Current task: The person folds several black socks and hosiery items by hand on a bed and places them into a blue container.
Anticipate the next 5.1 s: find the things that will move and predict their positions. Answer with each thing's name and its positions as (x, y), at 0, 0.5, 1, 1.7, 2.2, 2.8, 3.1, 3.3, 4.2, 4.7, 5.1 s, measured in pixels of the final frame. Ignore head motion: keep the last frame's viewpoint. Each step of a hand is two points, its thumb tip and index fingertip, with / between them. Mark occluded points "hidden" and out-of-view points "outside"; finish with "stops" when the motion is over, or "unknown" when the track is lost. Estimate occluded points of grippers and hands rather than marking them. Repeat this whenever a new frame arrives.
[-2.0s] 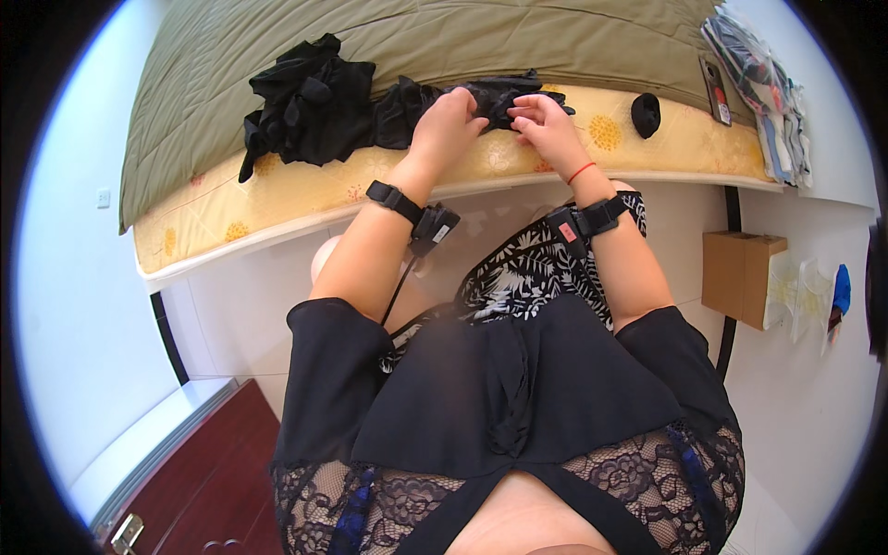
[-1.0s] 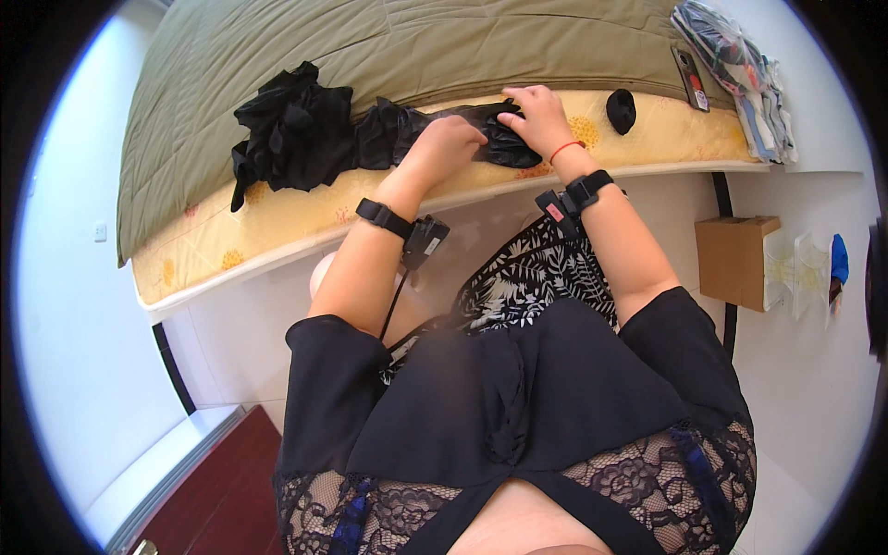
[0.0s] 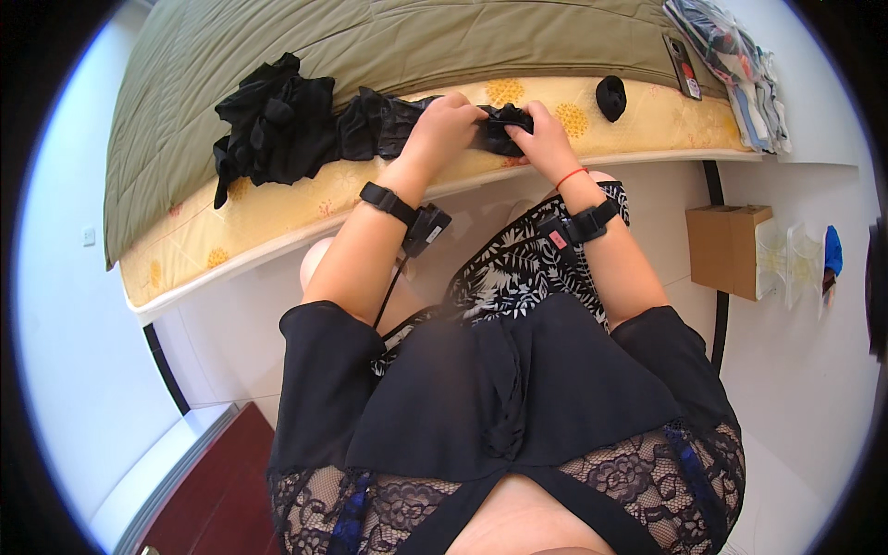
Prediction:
sheer shiny black stocking: (488, 128) (479, 126) (475, 122) (441, 116) (456, 116) (456, 121) (457, 126) (459, 121) (463, 134) (470, 138) (474, 146)
left hand: (475, 125)/(484, 115) (470, 130)/(479, 109) (467, 123)/(466, 112) (447, 131)/(439, 115) (470, 131)/(461, 123) (462, 146)/(457, 141) (456, 144)/(448, 136) (454, 138)/(445, 135) (445, 142)/(446, 124) (449, 148)/(456, 133) (451, 148)/(459, 147)
right hand: (506, 129)/(515, 115) (488, 120)/(487, 113) (501, 117)/(498, 100) (453, 124)/(445, 114) (485, 120)/(462, 109) (471, 137)/(479, 134) (467, 133)/(467, 124) (469, 130)/(475, 127) (473, 126)/(472, 121) (479, 133)/(474, 126) (482, 135)/(478, 130)

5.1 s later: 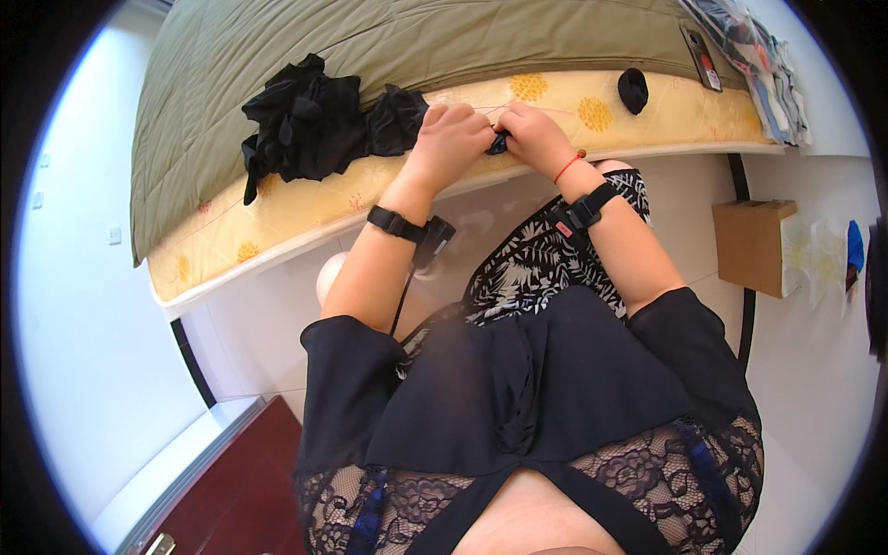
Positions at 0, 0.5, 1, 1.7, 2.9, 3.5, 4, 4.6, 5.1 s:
sheer shiny black stocking: (497, 142) (493, 128) (476, 127) (472, 132) (499, 116) (528, 89) (571, 69) stops
opaque black sock: (394, 121) (394, 121) (394, 121) (394, 121) (394, 121) (394, 121) (419, 114) (468, 114) (451, 129)
left hand: (475, 144)/(483, 143) (470, 134)/(474, 125) (457, 121)/(461, 109) (463, 124)/(466, 115) (465, 122)/(471, 108) (460, 116)/(448, 103) (416, 126)/(408, 116) (397, 131)/(385, 118) (420, 130)/(407, 114)
right hand: (504, 131)/(501, 126) (506, 122)/(509, 117) (487, 117)/(499, 116) (489, 120)/(488, 90) (501, 113)/(488, 108) (547, 94)/(549, 80) (497, 93)/(493, 91) (523, 88)/(524, 83) (490, 127)/(487, 108)

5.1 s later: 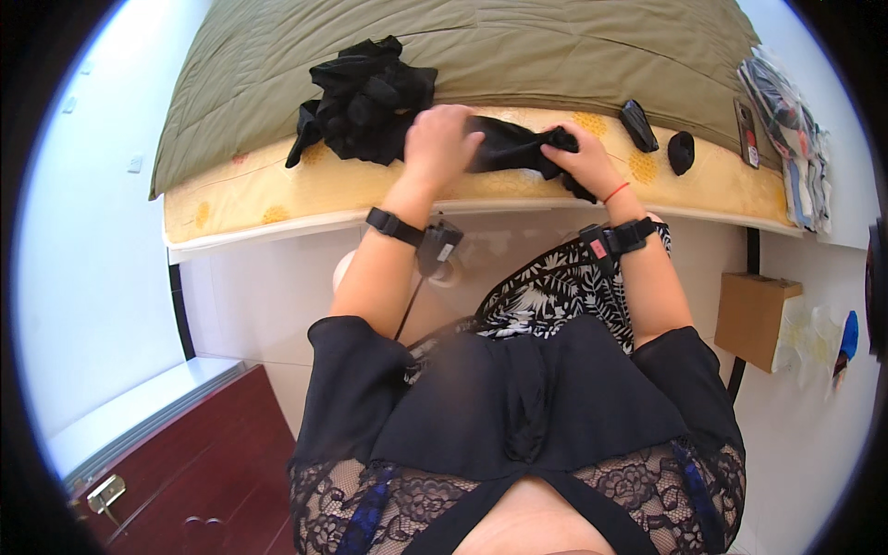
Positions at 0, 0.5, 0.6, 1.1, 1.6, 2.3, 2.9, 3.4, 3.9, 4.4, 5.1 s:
opaque black sock: (508, 146) (557, 138) (552, 127) (510, 125) (535, 140) (524, 139) (508, 137) (499, 137) (517, 141) (522, 133) (509, 115)
left hand: (478, 139)/(470, 120) (485, 120)/(497, 115) (465, 103)/(482, 96) (423, 109)/(434, 80) (502, 134)/(498, 103) (460, 106)/(459, 99) (424, 123)/(436, 96) (434, 125)/(418, 94) (434, 127)/(431, 111) (445, 93)/(426, 67) (553, 166)/(567, 148)
right hand: (543, 153)/(544, 135) (610, 152)/(617, 129) (632, 149)/(641, 130) (579, 144)/(592, 144) (594, 126)/(585, 101) (588, 152)/(583, 144) (578, 131)/(585, 127) (563, 133)/(586, 119) (623, 132)/(618, 121) (592, 144)/(593, 145) (597, 166)/(592, 160)

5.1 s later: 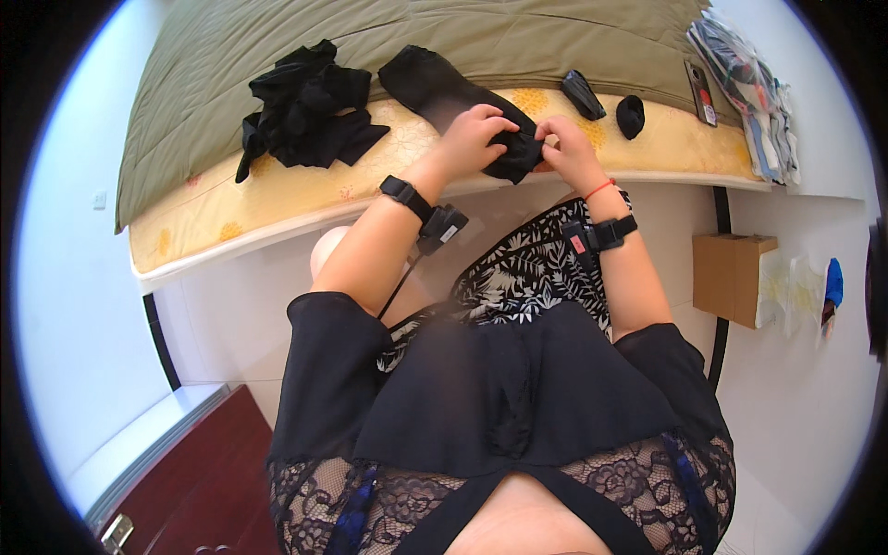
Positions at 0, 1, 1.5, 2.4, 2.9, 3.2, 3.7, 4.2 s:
left hand: (502, 148)/(514, 128) (508, 170)/(509, 154) (497, 188)/(500, 156) (491, 156)/(495, 152) (495, 165)/(487, 153) (480, 162)/(477, 157) (483, 170)/(478, 159) (471, 158)/(471, 150)
right hand: (547, 142)/(541, 136) (530, 161)/(519, 117) (537, 156)/(516, 131) (508, 139)/(521, 139) (515, 150)/(510, 142) (505, 148)/(518, 144) (507, 141)/(514, 136) (498, 143)/(504, 140)

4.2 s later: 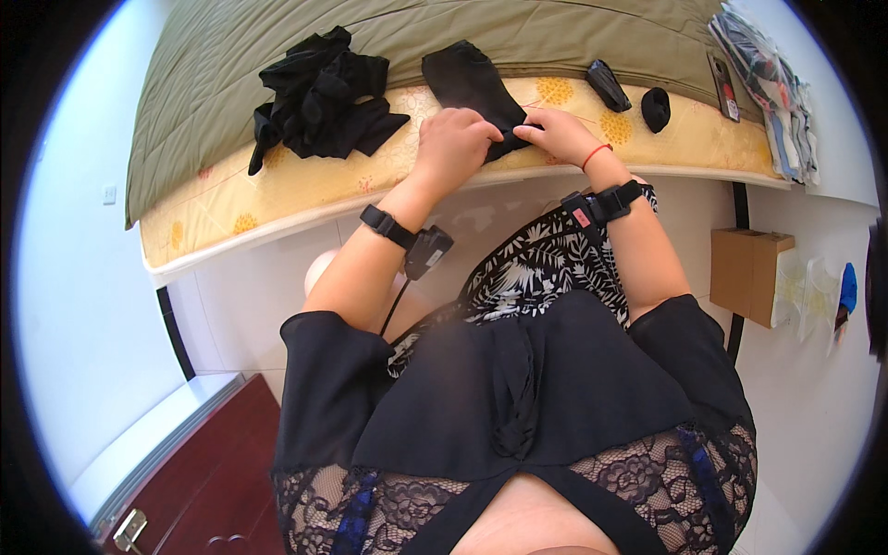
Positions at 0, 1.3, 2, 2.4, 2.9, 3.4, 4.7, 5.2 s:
opaque black sock: (475, 94) (476, 96) (488, 109) (492, 115) (493, 119) (491, 127) (490, 130) (495, 144)
left hand: (492, 148)/(493, 139) (487, 147)/(476, 129) (488, 146)/(480, 135) (487, 137)/(476, 129) (492, 148)/(483, 137) (478, 115)/(476, 102) (470, 144)/(482, 121) (466, 142)/(488, 129)
right hand: (520, 132)/(526, 129) (511, 124)/(513, 119) (512, 138)/(516, 127) (508, 136)/(514, 120) (511, 139)/(510, 123) (500, 134)/(509, 124) (486, 141)/(484, 116) (499, 156)/(498, 132)

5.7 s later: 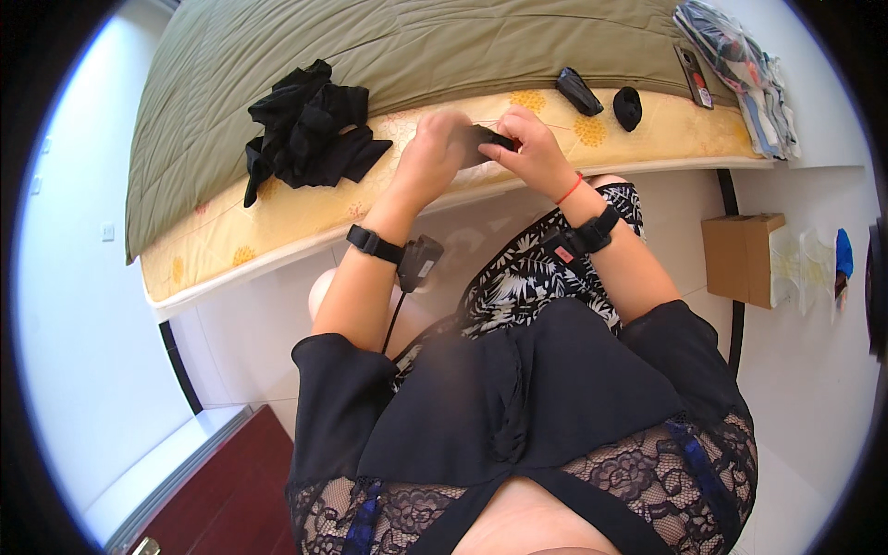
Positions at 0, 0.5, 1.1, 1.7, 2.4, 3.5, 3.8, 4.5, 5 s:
opaque black sock: (483, 143) (490, 139) (486, 134) (472, 142) (507, 141) (609, 89) stops
dark navy sock: (361, 155) (361, 155) (361, 155) (361, 155) (361, 155) (441, 127) (425, 131) (471, 125) (464, 129)
left hand: (457, 142)/(463, 122) (468, 147)/(467, 123) (446, 143)/(442, 125) (478, 152)/(474, 130) (494, 158)/(483, 143) (394, 138)/(401, 124) (336, 136)/(336, 124) (379, 142)/(369, 124) (401, 149)/(400, 129)
right hand: (485, 148)/(508, 143) (478, 142)/(473, 123) (505, 143)/(489, 126) (498, 139)/(483, 124) (501, 144)/(495, 122) (465, 112)/(490, 116) (504, 119)/(520, 116) (565, 120)/(566, 94) (538, 110)/(549, 89)

